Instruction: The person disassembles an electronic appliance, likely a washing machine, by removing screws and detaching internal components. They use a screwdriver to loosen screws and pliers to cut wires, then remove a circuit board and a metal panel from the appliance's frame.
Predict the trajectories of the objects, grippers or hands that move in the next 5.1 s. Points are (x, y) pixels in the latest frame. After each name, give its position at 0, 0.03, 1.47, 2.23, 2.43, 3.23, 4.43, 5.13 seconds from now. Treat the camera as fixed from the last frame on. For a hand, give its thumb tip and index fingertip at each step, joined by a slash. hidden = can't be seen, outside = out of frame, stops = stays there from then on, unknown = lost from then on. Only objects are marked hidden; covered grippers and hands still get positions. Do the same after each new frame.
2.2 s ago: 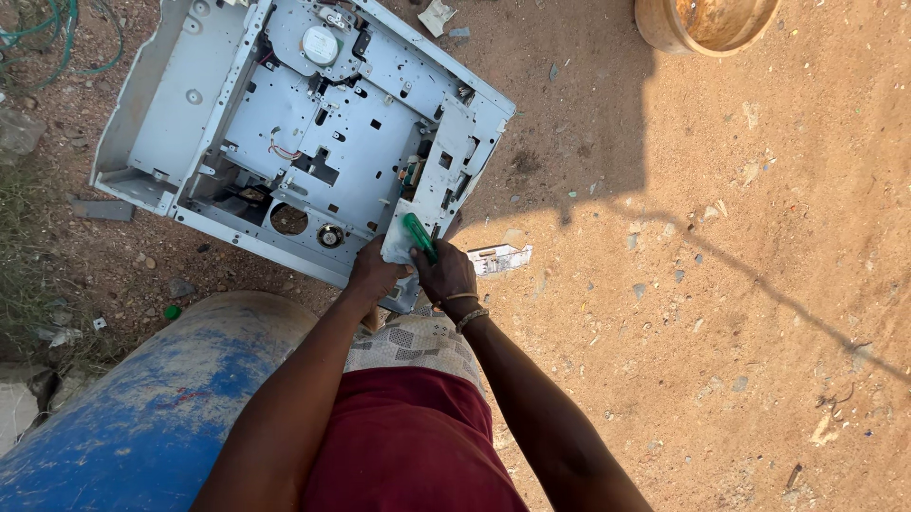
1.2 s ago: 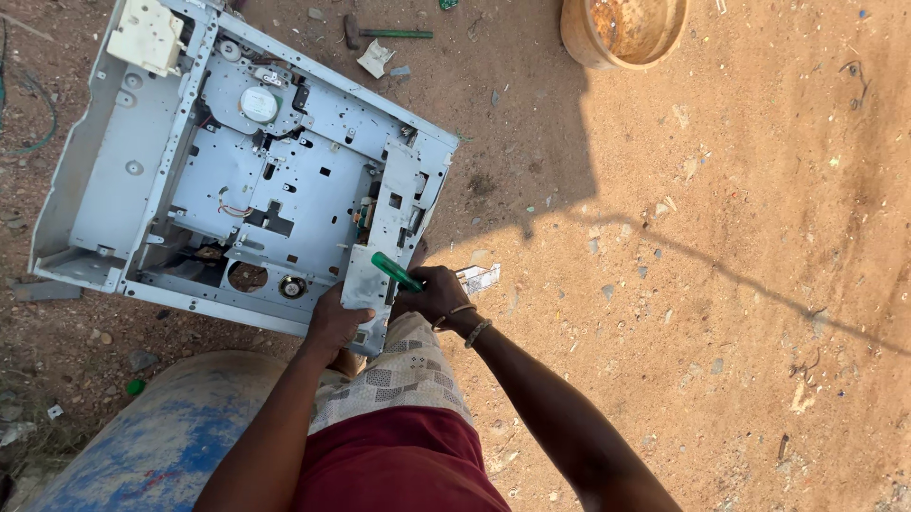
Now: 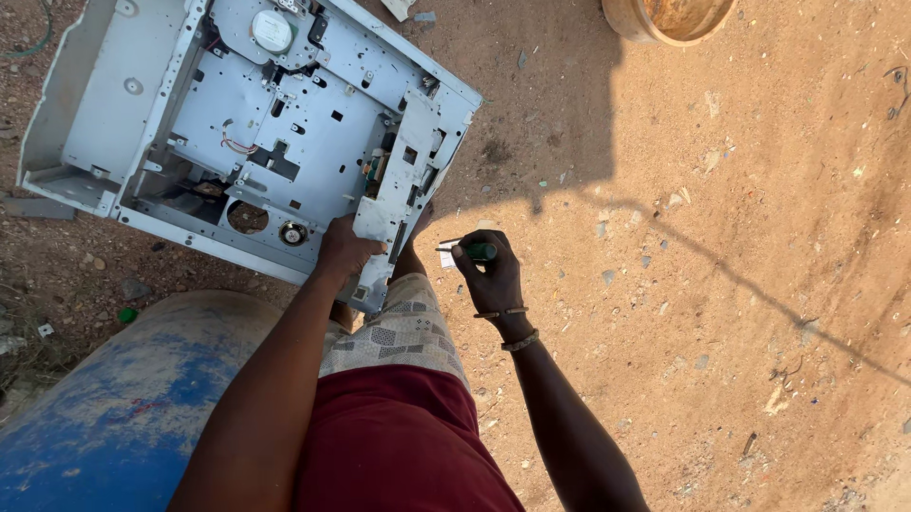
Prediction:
green-handled screwdriver: (470, 250) (468, 251) (460, 243) (463, 262) (425, 280) (440, 245) (444, 243) (399, 234)
grey metal mounting panel: (400, 182) (400, 182) (400, 182) (400, 182) (400, 182) (400, 182) (400, 182) (379, 179)
left hand: (383, 249)/(378, 229) (383, 250)/(378, 230) (392, 245)/(377, 223) (393, 258)/(380, 244) (422, 242)/(404, 229) (373, 251)/(367, 230) stops
right hand: (456, 249)/(464, 243) (454, 249)/(463, 243) (470, 241)/(497, 237) (474, 263)/(499, 269) (430, 270)/(434, 267) (455, 251)/(468, 231) (458, 245)/(475, 236) (382, 240)/(399, 247)

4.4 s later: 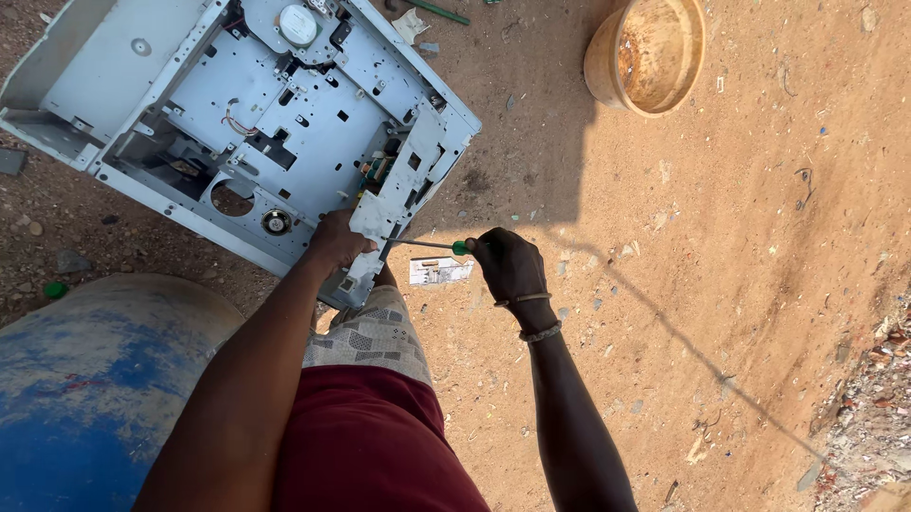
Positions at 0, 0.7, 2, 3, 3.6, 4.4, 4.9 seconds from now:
green-handled screwdriver: (453, 246) (399, 234) (397, 251) (418, 276) (416, 289) (416, 280) (376, 261)
grey metal mounting panel: (403, 188) (398, 178) (391, 195) (363, 231) (353, 229) (339, 208) (329, 192)
brown and green power circuit board: (377, 168) (377, 168) (371, 179) (371, 216) (367, 224) (350, 204) (328, 194)
left hand: (375, 249)/(368, 227) (374, 249)/(368, 227) (347, 239)/(346, 229) (380, 290)/(359, 243) (333, 280)/(334, 291) (311, 282)/(299, 278) (277, 289)/(260, 274)
right hand: (466, 250)/(481, 243) (382, 237)/(397, 247) (365, 247)/(397, 242) (390, 271)/(408, 237) (392, 276)/(403, 243) (405, 244)/(398, 222) (345, 264)/(361, 228)

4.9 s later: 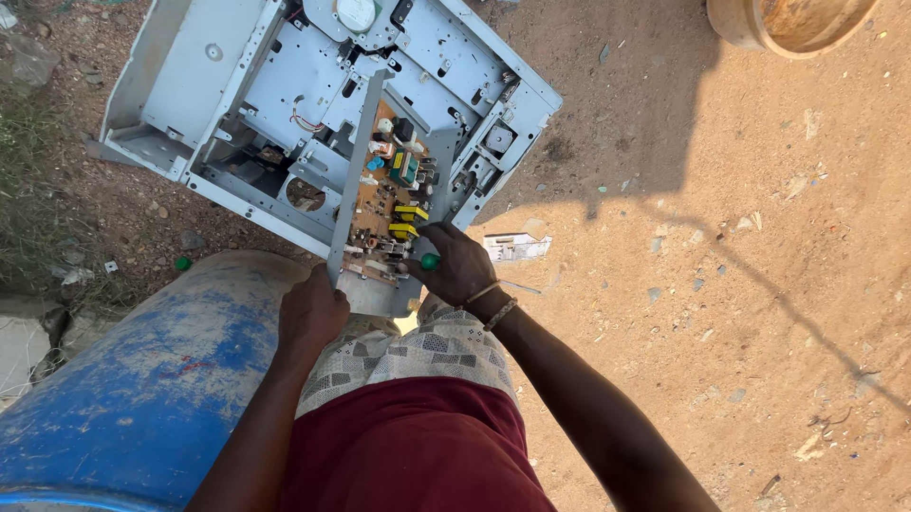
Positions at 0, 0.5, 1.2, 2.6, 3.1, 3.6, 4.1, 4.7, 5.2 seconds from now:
green-handled screwdriver: (438, 265) (422, 255) (423, 226) (512, 159) (533, 206) (656, 145) (501, 214) (601, 344) hidden
grey metal mounting panel: (391, 199) (398, 193) (384, 194) (357, 184) (368, 206) (359, 244) (340, 249) (167, 244) (49, 224)
brown and green power circuit board: (391, 192) (399, 186) (390, 181) (426, 102) (479, 131) (619, 55) outside stops
left hand: (344, 289)/(329, 275) (343, 282)/(329, 256) (320, 265)/(311, 223) (291, 195)/(301, 168) (294, 230)/(289, 222) (295, 280)/(289, 273) (275, 307)/(266, 296) (135, 383)/(150, 368) (144, 355)/(92, 344)
right hand: (408, 268)/(424, 230) (360, 253)/(362, 225) (365, 238)/(354, 214) (426, 160)/(451, 125) (504, 155)/(504, 153) (646, 62)/(641, 75) (495, 210)/(504, 234) (562, 296)/(567, 311) (544, 332)/(555, 345)

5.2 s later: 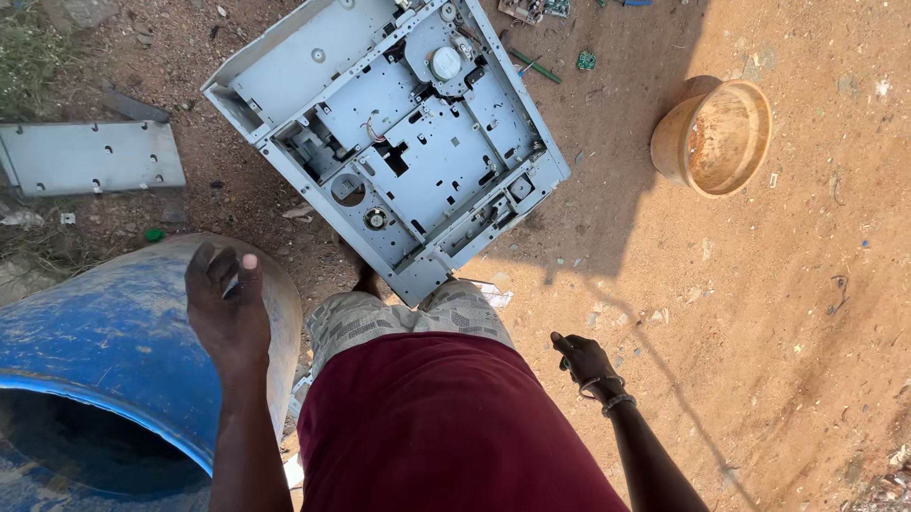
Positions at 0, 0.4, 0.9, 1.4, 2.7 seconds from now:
left hand: (253, 258)/(205, 240) (386, 199)/(354, 137) (407, 196)/(377, 135) (390, 234)/(332, 179) (399, 214)/(375, 204)
right hand: (553, 339)/(557, 357) (557, 353)/(564, 379) (563, 352)/(564, 377) (577, 362)/(578, 359) (596, 264)/(583, 262)

